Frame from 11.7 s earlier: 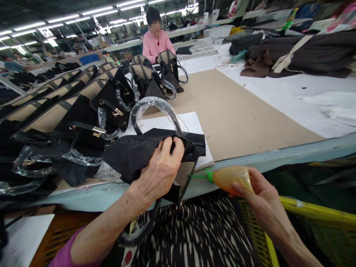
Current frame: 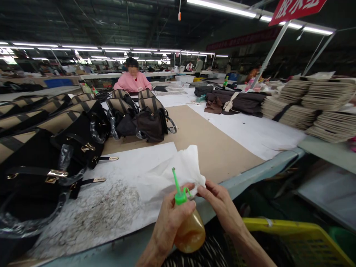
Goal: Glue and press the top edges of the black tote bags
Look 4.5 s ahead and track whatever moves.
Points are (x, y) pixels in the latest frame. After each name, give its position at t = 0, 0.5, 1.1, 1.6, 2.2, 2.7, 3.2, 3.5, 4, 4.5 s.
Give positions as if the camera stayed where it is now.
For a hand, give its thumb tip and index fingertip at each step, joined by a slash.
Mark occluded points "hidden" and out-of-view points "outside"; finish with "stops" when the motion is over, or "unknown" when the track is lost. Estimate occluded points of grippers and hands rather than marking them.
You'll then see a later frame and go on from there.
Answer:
glue bottle with green nozzle: (187, 226) (183, 223) (177, 219) (187, 230) (184, 227) (183, 230) (179, 231) (185, 234) (172, 220) (170, 214)
white cloth rag: (177, 172) (193, 173) (193, 166) (187, 172) (182, 173) (182, 181) (187, 175) (181, 183) (178, 182) (171, 188)
right hand: (198, 186)/(191, 182) (207, 180)/(202, 188) (212, 176)/(210, 187) (201, 187)/(198, 190) (195, 189)/(192, 194) (200, 185)/(199, 195) (203, 180)/(201, 189) (199, 180)/(198, 184) (194, 176)/(196, 176) (191, 178)/(196, 187)

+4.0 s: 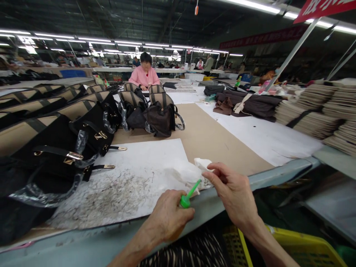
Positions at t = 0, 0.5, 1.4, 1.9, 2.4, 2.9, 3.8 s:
glue bottle with green nozzle: (178, 210) (176, 205) (156, 226) (149, 237) (163, 210) (152, 189) (145, 244)
white cloth rag: (188, 174) (183, 179) (176, 185) (196, 193) (201, 209) (211, 259) (213, 224)
left hand: (190, 211)/(186, 215) (179, 206)/(178, 208) (179, 225)/(171, 220) (174, 246)/(171, 239) (166, 219)/(165, 218) (171, 195)/(175, 190) (166, 260)/(166, 252)
right hand: (204, 171)/(205, 171) (201, 172)/(204, 182) (193, 193)/(183, 183) (196, 209)/(182, 201) (189, 213)/(199, 220) (187, 208)/(202, 231) (200, 220)/(206, 230)

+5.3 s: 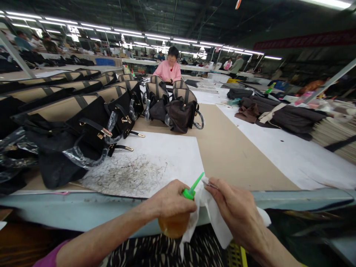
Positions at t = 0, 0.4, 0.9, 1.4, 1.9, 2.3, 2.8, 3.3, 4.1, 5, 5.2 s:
glue bottle with green nozzle: (175, 217) (185, 202) (187, 201) (189, 199) (186, 227) (187, 229) (187, 229) (184, 233) (198, 203) (191, 217) (188, 214)
white cloth rag: (214, 214) (203, 224) (207, 232) (214, 221) (213, 219) (217, 219) (219, 212) (230, 239) (224, 228) (222, 223) (220, 220)
left hand: (191, 208)/(188, 209) (192, 202)/(187, 207) (194, 200)/(190, 201) (192, 200)/(190, 199) (201, 213)/(197, 213) (202, 214)/(206, 220) (198, 214)/(208, 222) (197, 218)/(211, 234) (216, 218)/(207, 196) (205, 208)/(205, 204) (204, 208)/(202, 205)
right hand: (210, 188)/(207, 184) (205, 199)/(196, 189) (207, 199)/(198, 190) (209, 195)/(202, 188) (209, 196)/(202, 187) (208, 190)/(200, 183) (218, 180)/(210, 176) (206, 194)/(200, 187) (206, 182)/(207, 187) (216, 180)/(213, 177) (218, 184)/(215, 182)

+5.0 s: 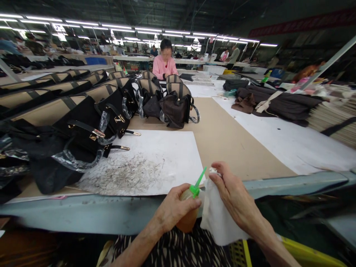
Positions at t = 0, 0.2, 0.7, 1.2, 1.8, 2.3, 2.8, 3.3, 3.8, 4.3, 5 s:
glue bottle with green nozzle: (188, 211) (186, 209) (186, 200) (188, 210) (188, 215) (188, 215) (189, 219) (190, 225) (189, 226) (188, 208) (200, 164)
white cloth rag: (219, 215) (217, 212) (213, 218) (223, 225) (228, 229) (215, 231) (220, 220) (220, 228) (220, 223) (223, 198) (326, 144)
left hand: (201, 201)/(202, 197) (201, 201)/(199, 199) (198, 201)/(197, 197) (202, 214)/(202, 209) (204, 213)/(203, 209) (201, 210)/(203, 204) (202, 212)/(204, 207) (199, 211)/(205, 208) (199, 212)/(204, 213) (194, 192)/(197, 191) (208, 162)/(203, 155)
right hand: (212, 173)/(209, 170) (214, 177)/(211, 175) (208, 189)/(197, 184) (214, 204)/(202, 204) (225, 196)/(214, 191) (215, 201)/(205, 198) (212, 194)/(203, 188) (213, 203)/(202, 197) (212, 199)/(201, 191) (226, 179)/(218, 171) (302, 127)/(295, 125)

